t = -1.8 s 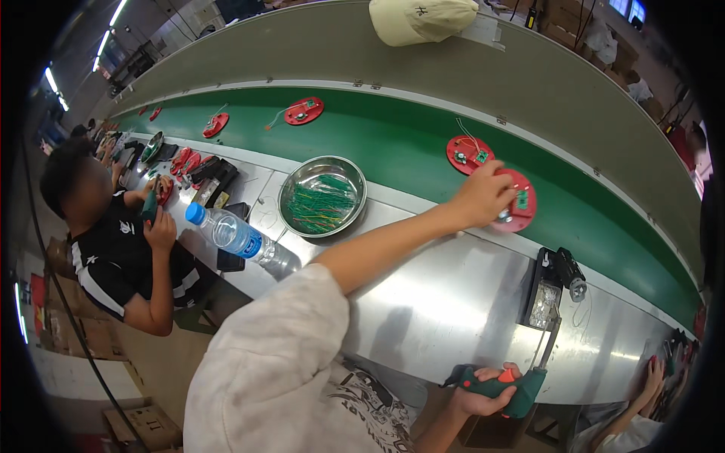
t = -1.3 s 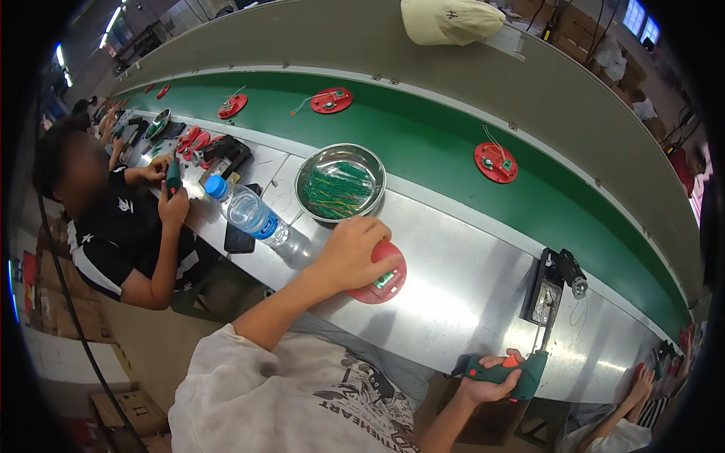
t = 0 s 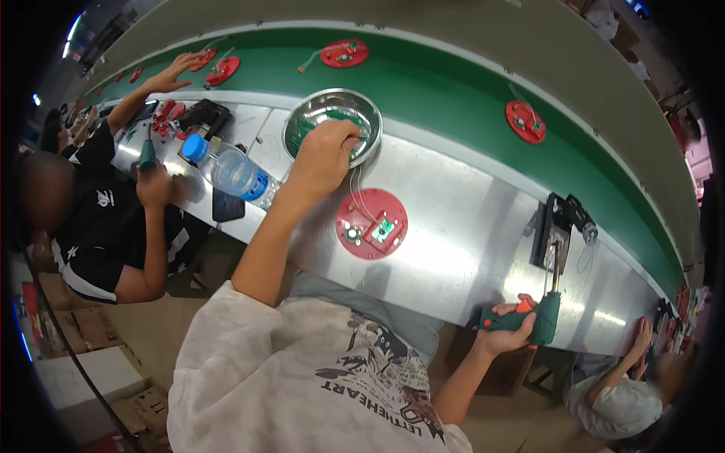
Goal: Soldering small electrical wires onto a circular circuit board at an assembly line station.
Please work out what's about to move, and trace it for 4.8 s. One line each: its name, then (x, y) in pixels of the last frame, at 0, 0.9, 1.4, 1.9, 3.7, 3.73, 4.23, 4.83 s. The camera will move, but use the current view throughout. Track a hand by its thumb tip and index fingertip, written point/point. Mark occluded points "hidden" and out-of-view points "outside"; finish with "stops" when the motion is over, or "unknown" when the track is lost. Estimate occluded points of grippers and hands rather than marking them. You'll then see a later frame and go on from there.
green soldering gun: (537, 318) (530, 326) (465, 304) (464, 299) (463, 302) (463, 302) (465, 300) (506, 287)
thin green wire: (360, 139) (381, 191) (392, 220) stops
left hand: (354, 141)/(355, 137) (380, 223)/(382, 189) (377, 227)/(386, 218) (384, 223)/(388, 216) stops
right hand: (535, 315)/(526, 296) (524, 325)/(516, 302) (439, 314)/(446, 292) (440, 309)/(444, 290) (438, 311)/(445, 286) (438, 311)/(445, 286) (441, 310)/(446, 288) (501, 291)/(486, 276)

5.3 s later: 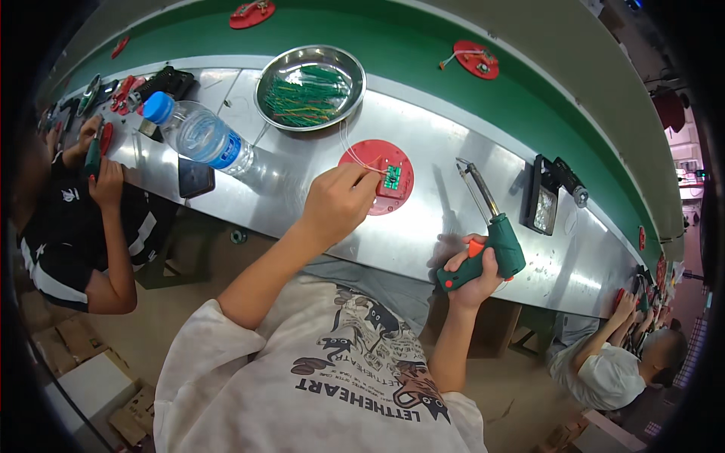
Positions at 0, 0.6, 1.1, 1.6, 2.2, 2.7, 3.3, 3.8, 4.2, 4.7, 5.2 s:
green soldering gun: (498, 246) (506, 260) (535, 276) (524, 286) (514, 272) (535, 271) (536, 277) (536, 278) (535, 277) (502, 280) (466, 290)
red disc with circuit board: (377, 177) (381, 181) (448, 62) (485, 36) stops
red disc with circuit board: (476, 59) (476, 59) (476, 59) (515, 84) (408, 162) (387, 201) stops
left hand: (372, 187)/(376, 180) (367, 177)/(360, 153) (437, 85)/(437, 60) (517, 79)/(506, 77) (403, 146)/(396, 146) (380, 196)/(376, 186) (338, 90)/(335, 87) (339, 97)/(334, 99) (329, 93)/(322, 97) (373, 167)/(379, 160) (380, 210)/(381, 203)
right hand: (492, 249)/(476, 237) (499, 259)/(491, 240) (529, 276)/(520, 261) (516, 281)/(511, 265) (508, 268)/(503, 257) (536, 271)/(520, 255) (534, 275)/(518, 259) (533, 277)/(519, 260) (533, 276)/(518, 259) (486, 285)/(493, 261) (442, 299)/(448, 275)

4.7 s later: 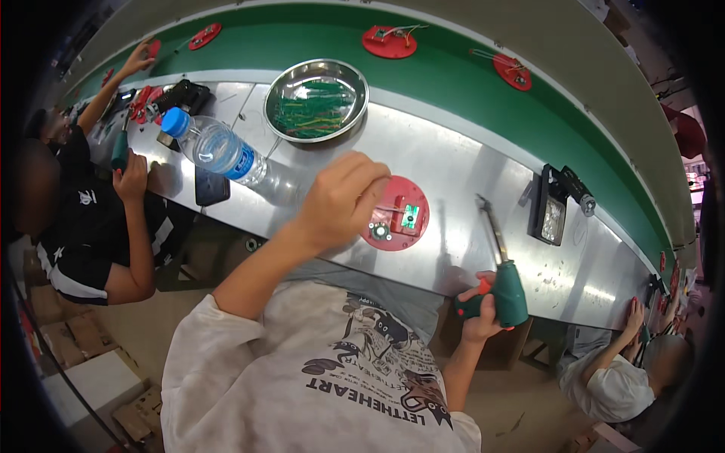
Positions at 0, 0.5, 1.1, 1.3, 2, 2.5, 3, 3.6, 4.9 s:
green soldering gun: (506, 291) (470, 301) (466, 300) (471, 297) (477, 305) (466, 308) (464, 306) (505, 299) (534, 290)
red disc with circuit board: (393, 213) (393, 213) (393, 213) (393, 213) (393, 213) (393, 213) (393, 213) (393, 213) (415, 220)
left hand: (376, 181)/(382, 174) (385, 222)/(386, 216) (386, 224)/(383, 221) (386, 225)/(383, 222) (385, 225)/(389, 216) (387, 227)/(391, 221) (387, 226)/(388, 222) (384, 225)/(387, 219) (390, 231)/(414, 200)
right hand: (491, 297)/(498, 272) (446, 310)/(452, 287) (444, 309)/(448, 289) (447, 308)/(448, 291) (456, 312)/(458, 288) (441, 316)/(445, 291) (441, 314)/(445, 292) (488, 304)/(492, 280) (529, 289)/(521, 274)

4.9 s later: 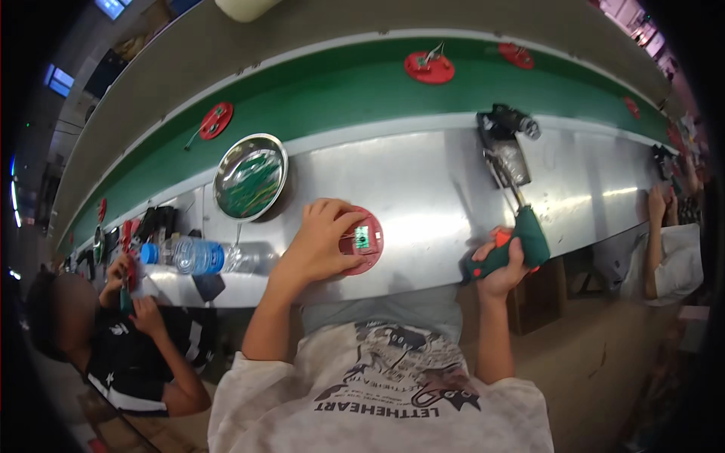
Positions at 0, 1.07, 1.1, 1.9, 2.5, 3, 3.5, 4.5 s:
green soldering gun: (524, 239) (538, 243) (537, 242) (536, 233) (531, 233) (486, 246) (441, 267) (451, 261)
red disc with circuit board: (352, 240) (350, 75) stops
red disc with circuit board: (429, 67) (412, 166) (395, 180) (337, 235) stops
thin green wire: hidden hidden hidden hidden (255, 162) (332, 228) (340, 232) (342, 231)
left hand: (357, 254)/(363, 217) (402, 159)/(409, 149) (391, 170)/(400, 160) (270, 171)/(270, 171) (260, 161)/(260, 158) (330, 234)/(326, 229) (337, 240)/(336, 236) (338, 238)/(336, 234)
right hand: (518, 242)/(504, 231) (534, 241)/(515, 229) (533, 239)/(514, 227) (533, 231)/(512, 221) (528, 231)/(508, 223) (471, 259)/(463, 232) (426, 287)/(421, 261) (432, 281)/(427, 259)

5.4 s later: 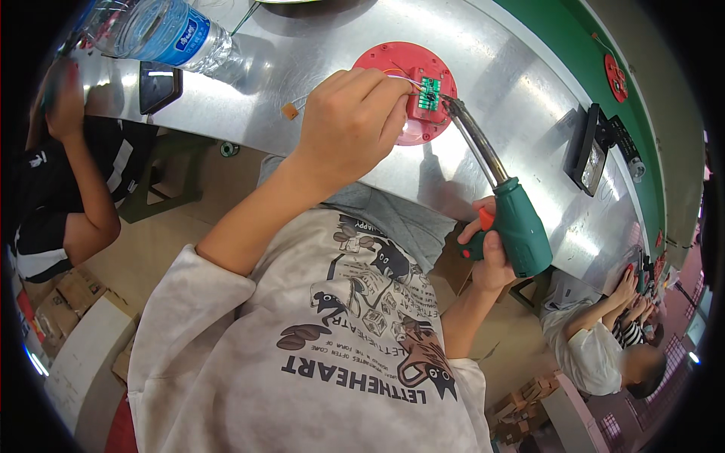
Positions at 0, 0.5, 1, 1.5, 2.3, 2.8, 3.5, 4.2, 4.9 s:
green soldering gun: (518, 224) (506, 220) (515, 212) (567, 225) (567, 239) (550, 245) (565, 243) (571, 235) (572, 234)
red disc with circuit board: (404, 93) (404, 93) (404, 93) (404, 93) (452, 88) outside stops
red disc with circuit board: (553, 6) (553, 6) (553, 6) (553, 6) (553, 6) (562, 25) (486, 82) (449, 85) (449, 85)
left hand: (398, 96)/(403, 89) (402, 102)/(409, 93) (400, 102)/(406, 94) (399, 101)/(406, 96) (435, 105)/(471, 58) (573, 37)/(567, 18) (507, 70)/(493, 61) outside outside
right hand: (489, 234)/(492, 195) (476, 231)/(483, 194) (491, 224)/(484, 201) (559, 227)/(546, 197) (564, 237)/(554, 212) (547, 244)/(545, 220) (564, 237)/(555, 213) (571, 232)/(557, 210) (571, 230)/(556, 207)

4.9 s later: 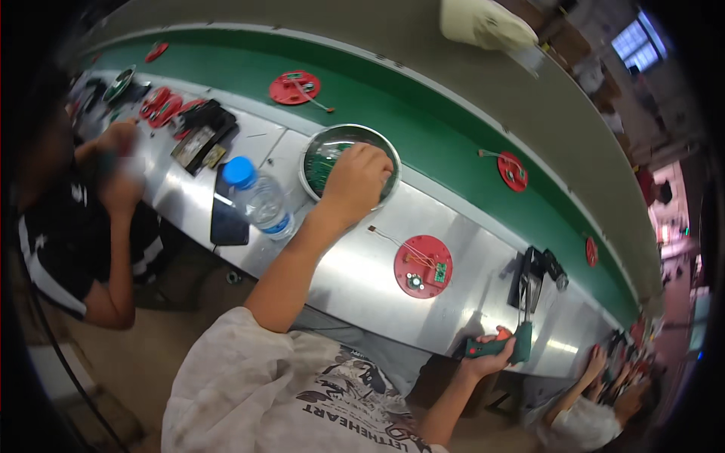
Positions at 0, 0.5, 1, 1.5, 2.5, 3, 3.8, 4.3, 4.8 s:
green soldering gun: (517, 342) (479, 346) (467, 352) (472, 346) (480, 349) (476, 348) (502, 341) (501, 342) (495, 341)
red disc with circuit board: (423, 266) (423, 266) (423, 266) (423, 266) (423, 266) (423, 266) (423, 266) (424, 266) (497, 196)
left hand: (386, 178)/(386, 173) (423, 274)/(427, 266) (422, 271)/(425, 266) (422, 272)/(427, 266) (424, 275)/(425, 273) (425, 277)/(424, 277) (422, 278)/(422, 277) (431, 284)/(440, 268) (455, 153)/(449, 118)
right hand: (515, 339)/(502, 328) (464, 349)/(464, 331) (443, 356)/(448, 346) (448, 354)/(451, 341) (460, 354)/(463, 334) (456, 352)/(459, 335) (499, 343)/(486, 331) (499, 340)/(491, 330) (491, 332)/(483, 325)

